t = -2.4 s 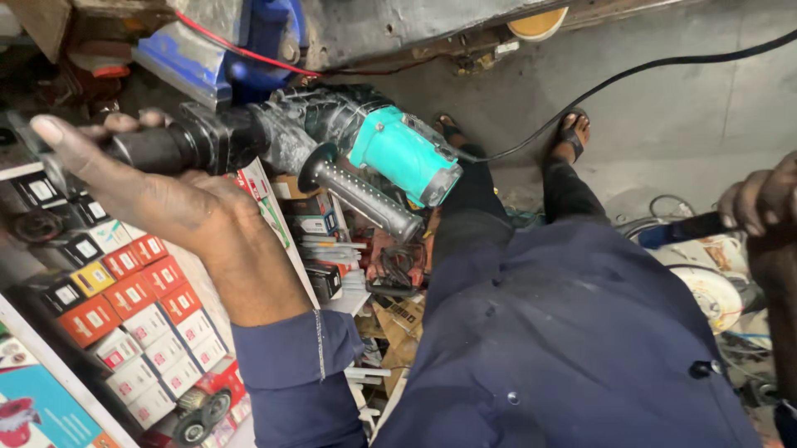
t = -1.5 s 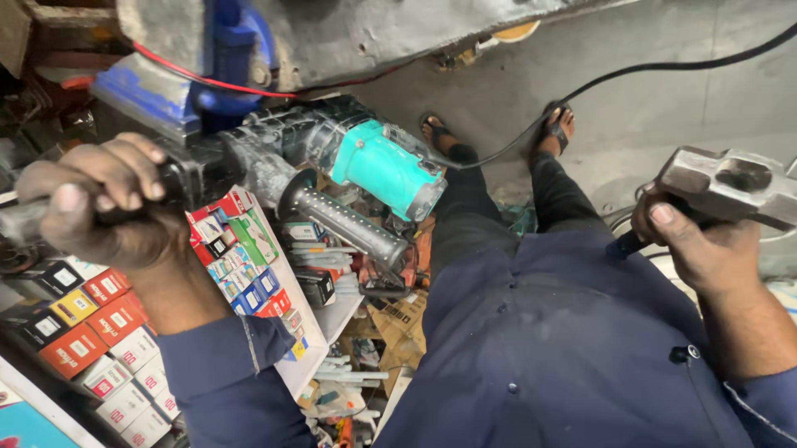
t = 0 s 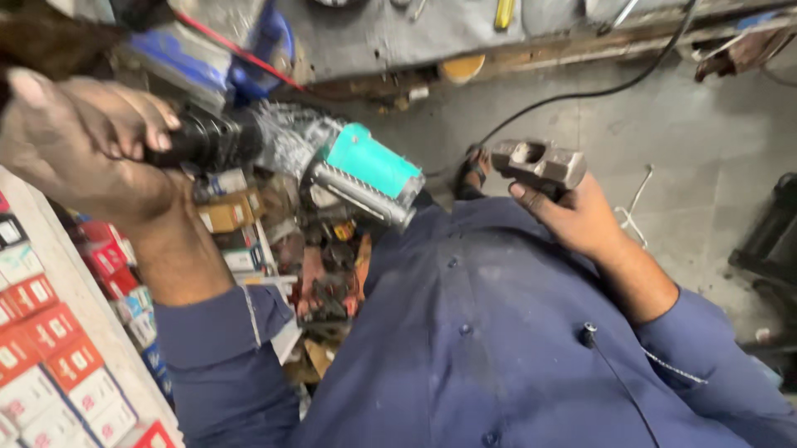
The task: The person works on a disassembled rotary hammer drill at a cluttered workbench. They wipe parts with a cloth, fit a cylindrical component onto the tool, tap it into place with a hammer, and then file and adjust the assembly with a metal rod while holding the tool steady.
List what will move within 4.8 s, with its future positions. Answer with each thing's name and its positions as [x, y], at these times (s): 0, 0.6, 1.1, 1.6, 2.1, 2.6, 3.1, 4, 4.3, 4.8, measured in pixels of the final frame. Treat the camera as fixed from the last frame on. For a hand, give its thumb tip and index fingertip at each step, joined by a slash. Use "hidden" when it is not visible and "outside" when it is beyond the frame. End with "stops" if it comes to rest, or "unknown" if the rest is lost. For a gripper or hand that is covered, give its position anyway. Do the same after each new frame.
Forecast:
small sledge hammer with blue-black handle: [542, 174] [550, 170] [651, 107] outside outside stops
long steel hex key: [623, 15] [623, 15] [623, 15] [623, 15] outside outside [491, 90] [416, 154] [427, 173] [386, 202]
socket head bolt: hidden hidden hidden hidden hidden hidden [433, 93] [330, 197] [346, 182] [327, 193]
left hand: [5, 90]/[107, 154] [26, 47]/[106, 118] [174, 141]/[172, 136] outside outside outside [441, 103]/[429, 76] [329, 201]/[321, 189] [352, 184]/[343, 174] [329, 203]/[329, 188]
right hand: [515, 191]/[512, 157] [528, 197]/[529, 169] [626, 135]/[665, 97] outside outside outside [475, 125]/[433, 56] [366, 205]/[359, 174] [376, 191]/[363, 169] [358, 192]/[327, 175]

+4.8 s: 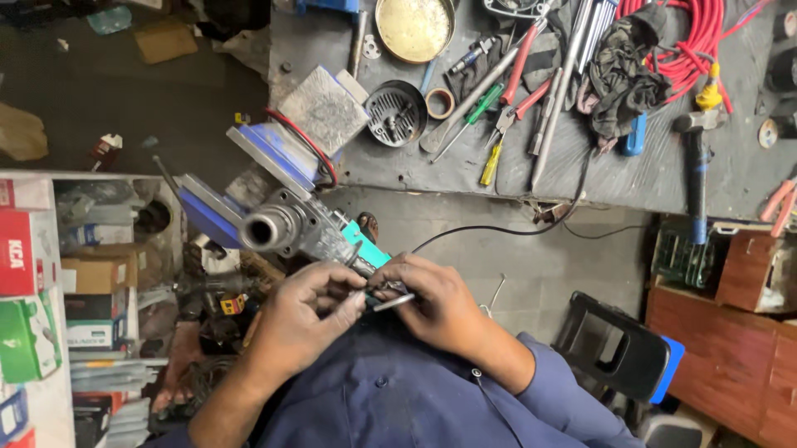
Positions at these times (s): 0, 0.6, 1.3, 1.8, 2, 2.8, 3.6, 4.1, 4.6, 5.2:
long steel hex key: [392, 302] [423, 255] [459, 202] [383, 120] [382, 124] [437, 252] [349, 265] [384, 279] [388, 287] [380, 290]
socket head bolt: [364, 294] [226, 235] [235, 232] hidden hidden hidden hidden hidden hidden hidden
socket head bolt: hidden hidden hidden hidden hidden [362, 263] [269, 291] [274, 307] [301, 308] [319, 298]
left hand: [360, 302]/[359, 288] [225, 245]/[211, 225] [239, 241]/[226, 222] [252, 245]/[231, 219] [247, 234]/[242, 212] [245, 245]/[228, 209] [259, 283]/[269, 273] [269, 289]/[281, 285] [303, 308]/[307, 291] [322, 293]/[311, 277]
right hand: [395, 297]/[377, 281] [376, 269]/[373, 245] [420, 212]/[423, 195] [393, 127]/[389, 117] [386, 127]/[388, 120] [381, 260]/[378, 252] [293, 298]/[299, 272] [299, 310]/[307, 292] [322, 312]/[331, 300] [329, 310]/[326, 297]

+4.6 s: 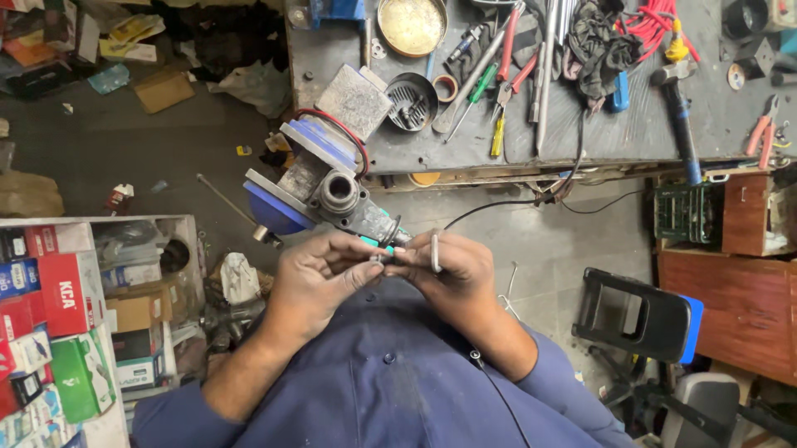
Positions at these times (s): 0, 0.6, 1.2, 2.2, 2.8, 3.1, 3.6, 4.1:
long steel hex key: [435, 253] [430, 255] [410, 181] [401, 174] [391, 161] [388, 163] [437, 108] [408, 85]
socket head bolt: [380, 258] [391, 249] [375, 179] [367, 190] stops
left hand: [373, 268]/[374, 253] [387, 254]/[372, 244] [321, 238]/[337, 246] [330, 219]/[308, 191] [331, 211]/[309, 186] [319, 213]/[309, 186] [300, 217]/[283, 181] [262, 227]/[260, 216]
right hand: [392, 267]/[401, 251] [397, 265]/[396, 249] [387, 189]/[385, 181] [371, 206]/[364, 178] [363, 213]/[367, 178] [360, 213]/[365, 183] [397, 127]/[402, 113] [410, 99]/[413, 91]

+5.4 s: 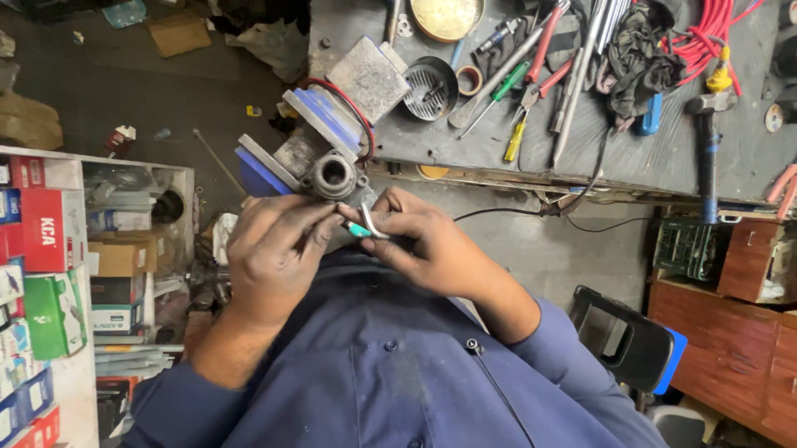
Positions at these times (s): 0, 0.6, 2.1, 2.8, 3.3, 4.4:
long steel hex key: [370, 221] [529, 64] hidden [390, 118] [421, 244] [350, 222]
left hand: [337, 216]/[326, 201] [349, 211]/[334, 202] [274, 174]/[273, 156] [326, 152]/[329, 132] [283, 151]/[310, 136] [325, 227]/[293, 210]
right hand: [367, 253]/[347, 215] [444, 79]/[446, 79] [338, 124]/[330, 100] [377, 135]/[389, 142] [436, 242]/[439, 229] [385, 235]/[408, 214]

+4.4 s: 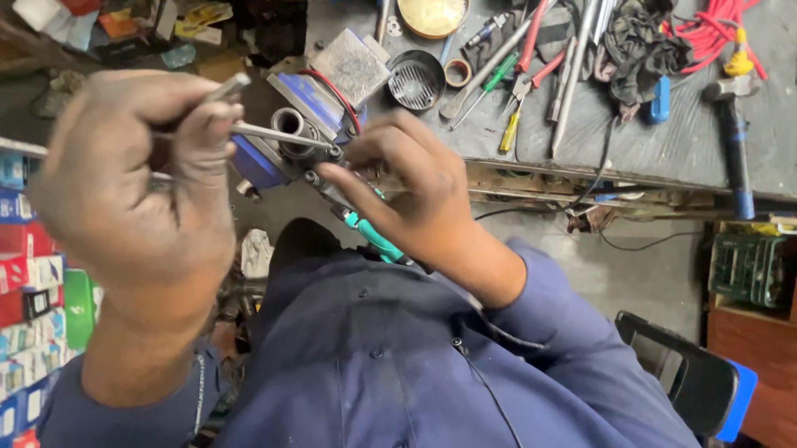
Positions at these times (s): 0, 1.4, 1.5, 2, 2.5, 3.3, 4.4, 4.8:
long steel hex key: [264, 132] [307, 169] [307, 168] [305, 162] [298, 153] [273, 131] [290, 146] [291, 158]
left hand: [228, 124]/[209, 117] [286, 158]/[308, 133] [290, 160]/[321, 135] [268, 127]/[293, 119] [252, 100]/[269, 81] [303, 127]/[266, 93] [314, 142]/[300, 97] [254, 147]/[215, 86]
right hand: [334, 179]/[356, 159] [373, 227]/[376, 181] [374, 229]/[377, 179] [329, 214]/[343, 129] [338, 195]/[335, 136] stops

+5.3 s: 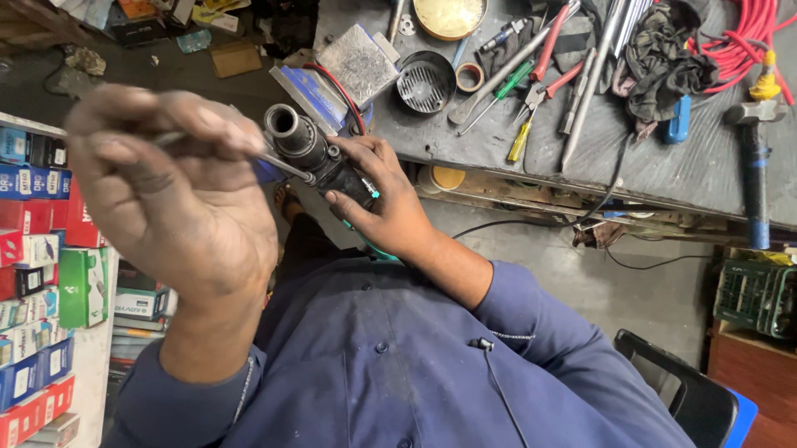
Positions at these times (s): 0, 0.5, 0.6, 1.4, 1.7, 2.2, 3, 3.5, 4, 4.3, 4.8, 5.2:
long steel hex key: [274, 162] [267, 170] [256, 171] [231, 182] [220, 187] [291, 167] [261, 79] [248, 94] [263, 49] [278, 59] [250, 70] [235, 46]
left hand: [136, 157]/[174, 129] [169, 90]/[223, 106] [199, 113]/[226, 117] [270, 189]/[244, 204] [206, 195]/[279, 161] [179, 171]/[238, 189] [219, 124]/[217, 83] [222, 135]/[235, 91] [208, 69]/[202, 34] outside [215, 36]/outside [219, 71]/[235, 63]
right hand: [331, 199]/[332, 138] [331, 199]/[332, 137] [331, 199]/[332, 138] [329, 198]/[331, 138] [329, 199]/[331, 138] [327, 201]/[330, 139] [313, 210]/[305, 124] [312, 193]/[303, 129] [318, 184]/[308, 120] [333, 209]/[349, 129] [335, 229]/[355, 164] [317, 226]/[343, 163]

